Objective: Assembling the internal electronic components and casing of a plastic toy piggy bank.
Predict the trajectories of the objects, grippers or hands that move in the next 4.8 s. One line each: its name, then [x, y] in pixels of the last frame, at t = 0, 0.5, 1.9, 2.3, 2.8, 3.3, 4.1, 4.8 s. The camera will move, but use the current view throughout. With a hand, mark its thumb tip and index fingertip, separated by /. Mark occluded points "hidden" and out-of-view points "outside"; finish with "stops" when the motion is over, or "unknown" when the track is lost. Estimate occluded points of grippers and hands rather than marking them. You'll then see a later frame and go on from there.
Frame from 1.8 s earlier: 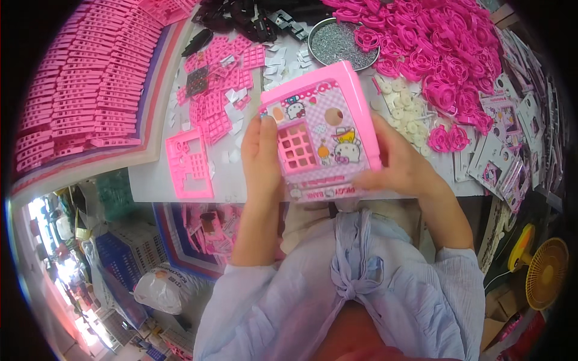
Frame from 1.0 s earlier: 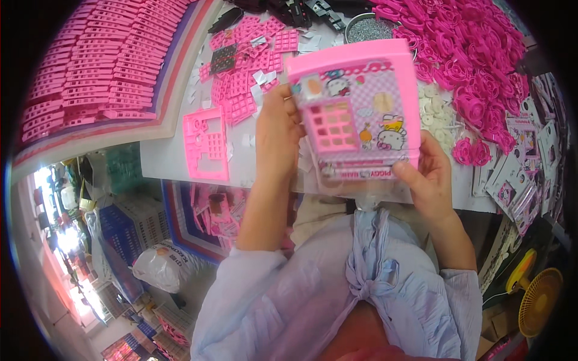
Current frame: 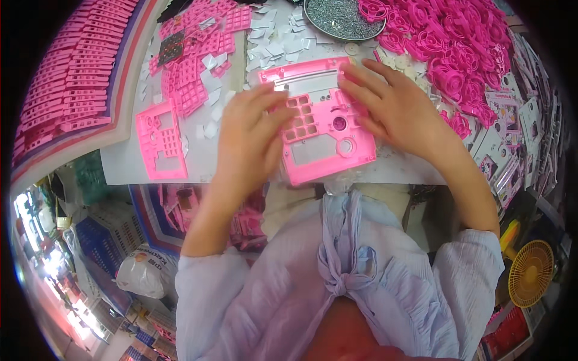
small white plastic disc: hidden [390, 125] hidden hidden hidden [345, 123] stops
left hand: [278, 134]/[299, 111] [307, 152]/[321, 127] [320, 148]/[326, 127] [318, 150]/[325, 127] [317, 148]/[326, 126] [327, 142]/[327, 123] [319, 140]/[322, 119] [350, 21]/[347, 20]
right hand: [362, 116]/[349, 83] [397, 126]/[402, 116] [349, 114]/[348, 106] [350, 119]/[349, 109] [349, 119]/[352, 109] [355, 120]/[350, 108] [352, 115]/[350, 102] unknown

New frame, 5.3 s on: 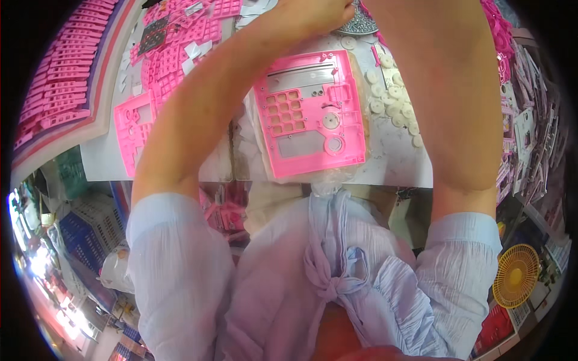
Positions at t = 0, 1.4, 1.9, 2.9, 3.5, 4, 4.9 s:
pink piggy bank front panel: [310, 114] [310, 110] [305, 109] [297, 116] [297, 116] [297, 116] [310, 112]
gray electric screwdriver: hidden [499, 129] [446, 142] hidden hidden hidden hidden
pink keypad button sheet: hidden hidden hidden [196, 69] [221, 108] [269, 134] [291, 112]
left hand: [357, 4]/outside [327, 148]/[334, 128] [323, 151]/[329, 140] [159, 69]/[171, 65] [176, 109]/[191, 97] [252, 139]/[251, 113] [262, 152]/[259, 129]

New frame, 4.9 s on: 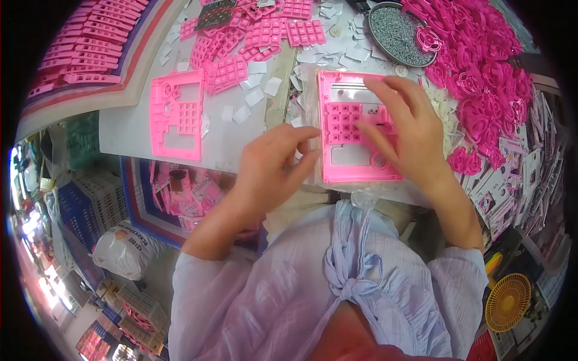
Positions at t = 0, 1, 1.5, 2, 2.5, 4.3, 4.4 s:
brown and green circuit board with wires: [216, 14] [216, 14] outside [337, 81] [306, 84] [333, 106] [345, 126]
left hand: [313, 155]/[316, 132] outside outside [316, 105]/[314, 66] [305, 108]/[321, 81] [336, 118]/[346, 100] [350, 155]/[366, 133]
right hand: [358, 132]/[364, 91] [343, 197]/[333, 134] [368, 150]/[358, 96] [385, 65]/[370, 57] [421, 86]/[406, 75] [450, 150]/[454, 98] [417, 185]/[399, 141]

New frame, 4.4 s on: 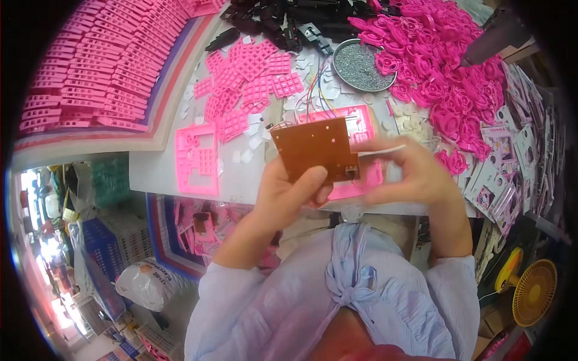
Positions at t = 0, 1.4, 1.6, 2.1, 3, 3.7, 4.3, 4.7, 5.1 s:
gray electric screwdriver: [492, 41] hidden hidden hidden hidden [475, 58] [485, 159] [454, 110] [428, 108]
brown and green circuit board with wires: [315, 152] [334, 151] [335, 148] [328, 149] stops
left hand: [317, 170]/[330, 153] [315, 235]/[318, 199] [297, 215]/[297, 193] [316, 193]/[311, 171] [353, 92]/[350, 87] [365, 59]/[359, 57] [343, 173]/[344, 164] [330, 162]/[325, 161] [331, 170]/[325, 170]
right hand: [375, 184]/[357, 153] [328, 145]/[329, 132] [327, 142]/[329, 129] [327, 148]/[326, 126] unknown

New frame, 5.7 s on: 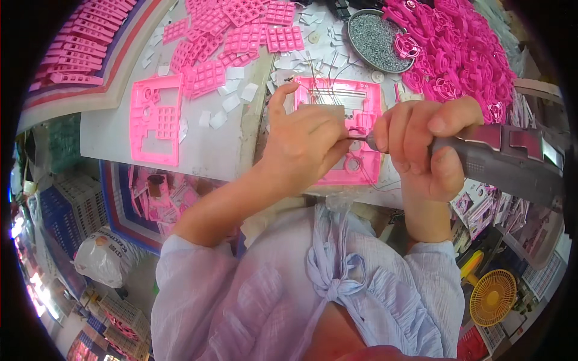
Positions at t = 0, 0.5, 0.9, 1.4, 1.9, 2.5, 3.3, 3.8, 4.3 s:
gray electric screwdriver: [497, 162] [470, 151] [452, 165] [490, 162] [460, 96] [446, 75] hidden hidden [473, 70]
left hand: [344, 143]/[346, 131] [376, 27]/[373, 24] [379, 20]/[372, 18] [311, 151]/[311, 144] [304, 154]/[290, 143] [328, 188]/[328, 181] [320, 152]/[326, 137] [322, 160]/[322, 151] [320, 163]/[322, 154]
right hand: [451, 161]/[438, 116] [387, 151]/[393, 115] [328, 161]/[342, 140] [394, 174]/[378, 125] [338, 101]/[335, 81] [321, 100]/[321, 61] [338, 155]/[336, 128] [344, 153]/[345, 128] [342, 155]/[347, 145]

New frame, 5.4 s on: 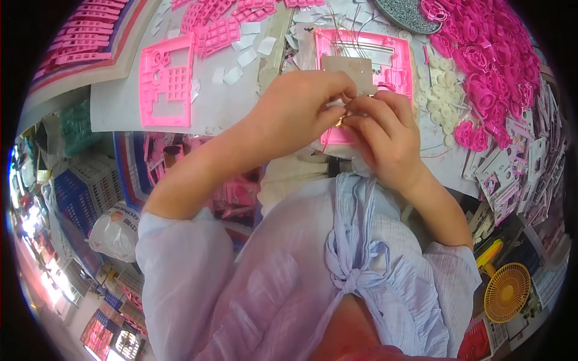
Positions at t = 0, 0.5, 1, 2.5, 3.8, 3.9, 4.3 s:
left hand: [340, 108]/[346, 93] [332, 97]/[336, 81] [294, 129]/[288, 126] [368, 129]/[394, 80] [359, 148]/[368, 141] [359, 149]/[369, 141] [356, 152]/[385, 143]
right hand: [353, 129]/[353, 116] [355, 143]/[350, 126] [348, 144]/[345, 117] [390, 140]/[394, 125] [386, 150]/[390, 141] [387, 150]/[390, 140] [401, 174]/[395, 144]

